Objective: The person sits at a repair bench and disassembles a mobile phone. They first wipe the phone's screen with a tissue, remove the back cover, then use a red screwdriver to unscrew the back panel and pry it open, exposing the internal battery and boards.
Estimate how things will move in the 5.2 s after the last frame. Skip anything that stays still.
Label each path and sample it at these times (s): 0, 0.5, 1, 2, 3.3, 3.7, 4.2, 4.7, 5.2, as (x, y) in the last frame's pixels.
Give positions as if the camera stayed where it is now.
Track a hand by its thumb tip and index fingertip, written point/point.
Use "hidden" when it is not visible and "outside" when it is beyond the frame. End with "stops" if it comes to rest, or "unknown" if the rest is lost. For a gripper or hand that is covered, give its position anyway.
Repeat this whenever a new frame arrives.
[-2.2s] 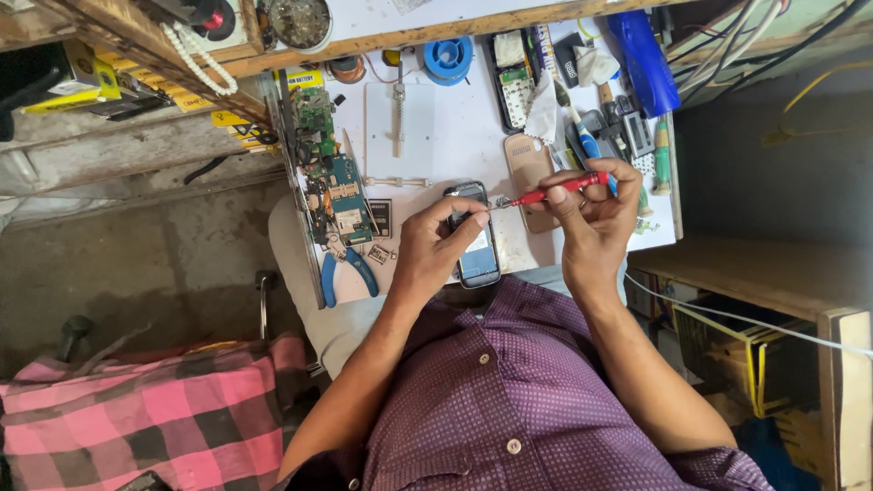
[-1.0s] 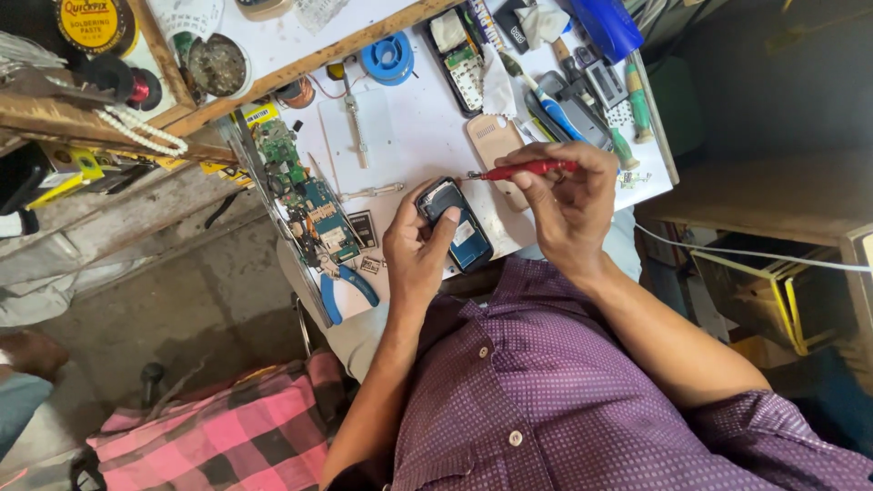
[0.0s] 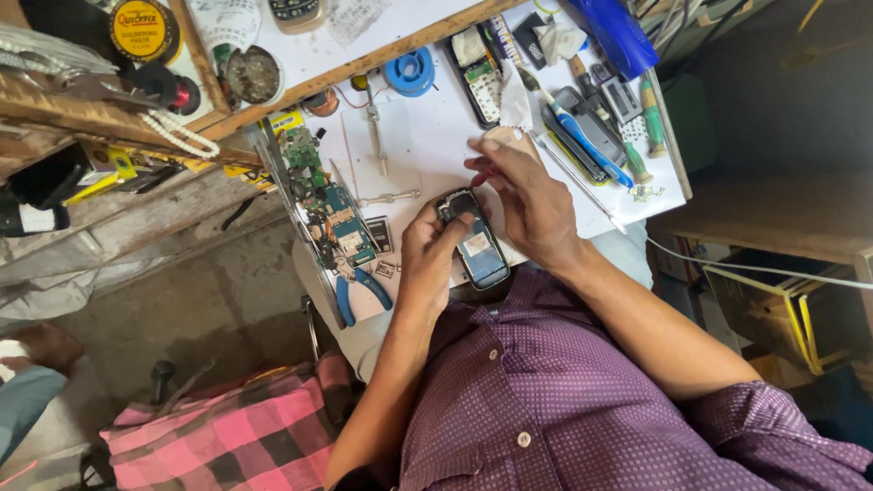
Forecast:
black mobile phone with open back: (473, 239) (474, 238) (474, 238) (470, 239) (445, 207) (457, 213) (463, 229) (467, 231) (471, 227)
red screwdriver: (484, 176) (482, 175) (481, 171) (521, 153) (573, 167) (629, 159) (606, 152) (594, 155) (549, 176)
left hand: (468, 219)/(469, 197) (469, 215)/(468, 195) (468, 214)/(467, 193) (458, 208)/(455, 195) (445, 218)/(433, 201) (456, 216)/(450, 205) (466, 213)/(467, 192) (471, 214)/(462, 174) (493, 215)/(498, 203)
right hand: (483, 184)/(490, 148) (479, 183)/(486, 152) (478, 177)/(487, 147) (507, 160)/(519, 126) (578, 196)/(543, 178) (616, 149)/(611, 119) (607, 150)/(643, 119) (600, 152)/(633, 114) (565, 167)/(582, 132)

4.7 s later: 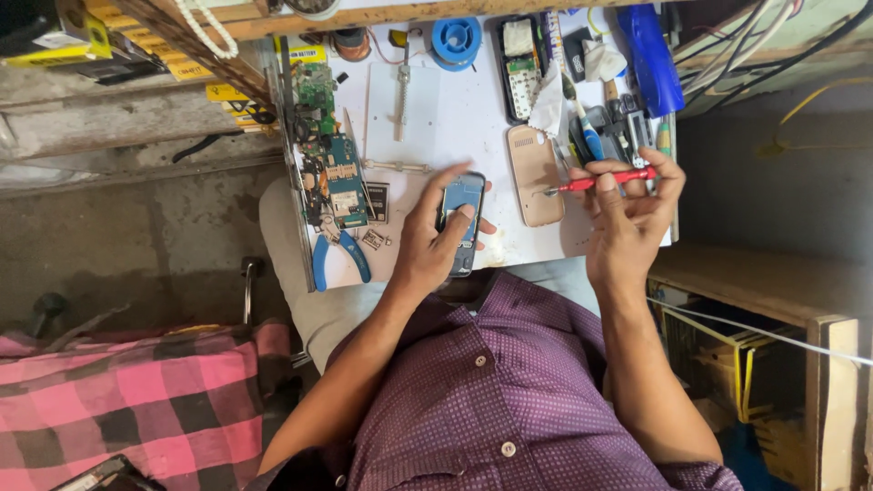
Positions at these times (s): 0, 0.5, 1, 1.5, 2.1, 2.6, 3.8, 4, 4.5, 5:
red screwdriver: (597, 181) (552, 190) (553, 197) (558, 206) (558, 207) (561, 205) (508, 200) (495, 191) (491, 175) (481, 173)
left hand: (469, 208)/(469, 166) (490, 215)/(495, 204) (489, 220)/(490, 215) (490, 225)/(488, 221) (496, 226)/(491, 194) (476, 203)/(475, 172) (481, 207)/(483, 177) (477, 208)/(482, 188) stops
right hand: (606, 179)/(642, 153) (571, 185)/(593, 156) (565, 194)/(593, 167) (564, 206)/(595, 182) (569, 207)/(599, 186) (566, 203)/(606, 178) (504, 197)/(533, 187) (507, 190)/(512, 169) (488, 182)/(510, 157) (482, 179)/(503, 159)

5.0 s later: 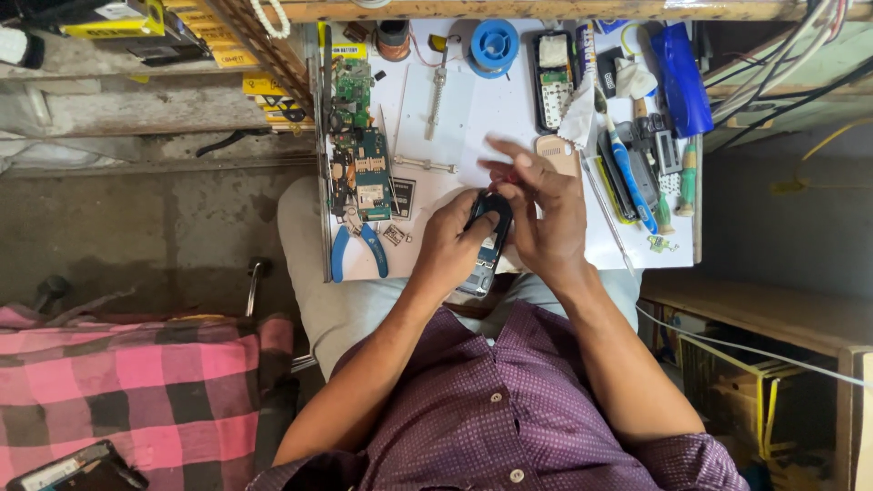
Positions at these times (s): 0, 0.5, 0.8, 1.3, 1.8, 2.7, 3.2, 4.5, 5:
red screwdriver: (506, 179) (510, 193) (511, 180) (509, 183) (515, 186) (509, 194) (503, 196) (631, 210) (603, 210)
right hand: (505, 186)/(530, 164) (502, 195)/(529, 174) (507, 190)/(533, 164) (507, 187)/(535, 170) (505, 189)/(536, 168) (498, 192)/(532, 177) (491, 193)/(520, 180) (642, 211)/(692, 194) (616, 213)/(653, 195)

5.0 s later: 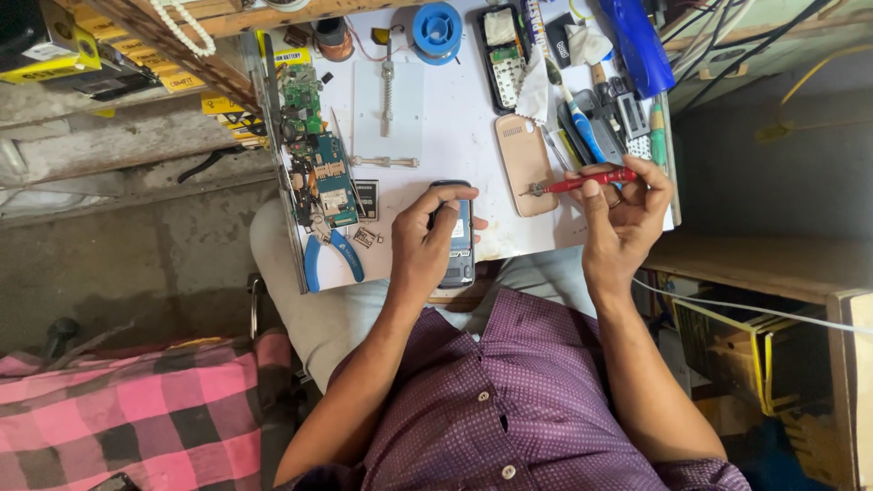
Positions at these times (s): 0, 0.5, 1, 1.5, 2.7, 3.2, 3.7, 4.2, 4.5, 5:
red screwdriver: (578, 183) (561, 186) (551, 188) (546, 190) (561, 183) (536, 197) (532, 197) (494, 182) (481, 179) (480, 179)
left hand: (459, 200)/(474, 196) (480, 211)/(482, 202) (482, 214)/(483, 209) (472, 207)/(476, 206) (468, 216)/(451, 162) (468, 216)/(467, 183) (470, 217)/(467, 183) (457, 214)/(456, 187) stops
right hand: (592, 183)/(627, 160) (580, 185)/(613, 158) (567, 188)/(602, 158) (561, 192)/(594, 168) (568, 188)/(616, 159) (537, 207)/(579, 189) (530, 205)/(569, 188) (501, 191)/(518, 163) (488, 183)/(499, 157) (486, 184)/(500, 157)

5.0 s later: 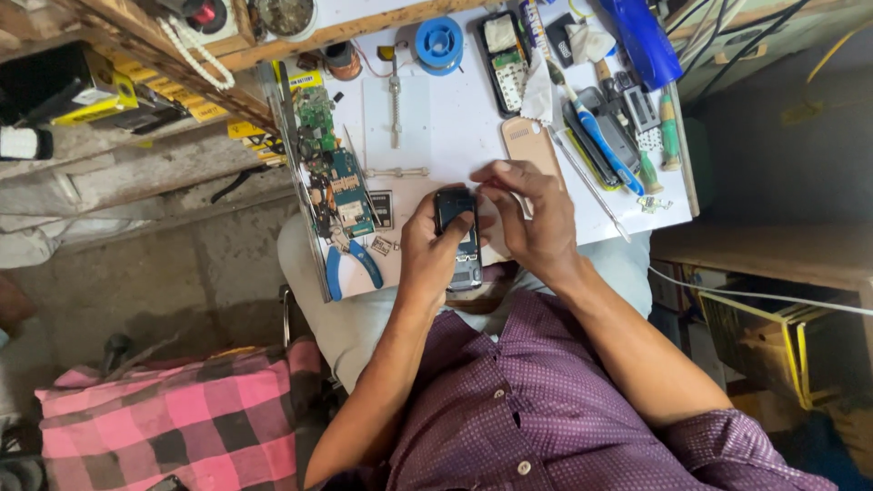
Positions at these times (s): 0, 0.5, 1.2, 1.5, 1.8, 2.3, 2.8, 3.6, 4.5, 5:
red screwdriver: (490, 181) (503, 179) (494, 176) (488, 182) (490, 180) (495, 182) (495, 174) (556, 148) (552, 176) (547, 189)
right hand: (496, 186)/(507, 159) (498, 182)/(517, 155) (496, 178)/(516, 155) (498, 181)/(512, 149) (487, 182)/(509, 157) (492, 182)/(510, 157) (493, 180)/(510, 156) (561, 136)/(597, 107) (567, 168)/(597, 128) (556, 193)/(590, 162)

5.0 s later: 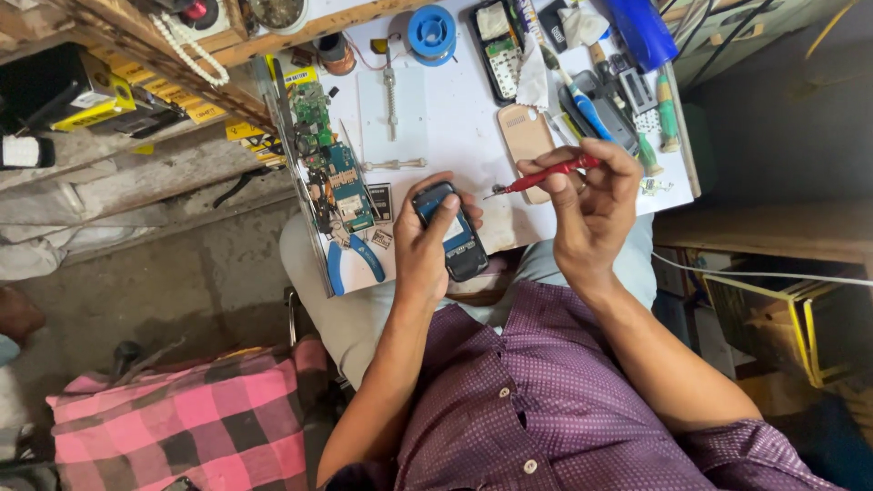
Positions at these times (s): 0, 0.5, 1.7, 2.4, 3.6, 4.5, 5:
black mobile phone with open back: (450, 232) (451, 223) (456, 220) (461, 217) (477, 208) (472, 215) (468, 217)
red screwdriver: (546, 175) (529, 203) (501, 211) (489, 196) (508, 181) (482, 203) (496, 199)
left hand: (455, 197)/(452, 176) (445, 196)/(440, 167) (451, 193)/(444, 164) (454, 194)/(447, 161) (464, 183)/(461, 152) (460, 189)/(461, 155) (456, 191)/(458, 160)
right hand: (555, 178)/(588, 146) (541, 211)/(571, 195) (511, 218)/(524, 210) (500, 195)/(508, 174) (516, 181)/(537, 157) (493, 202)/(489, 191) (505, 200)/(509, 180)

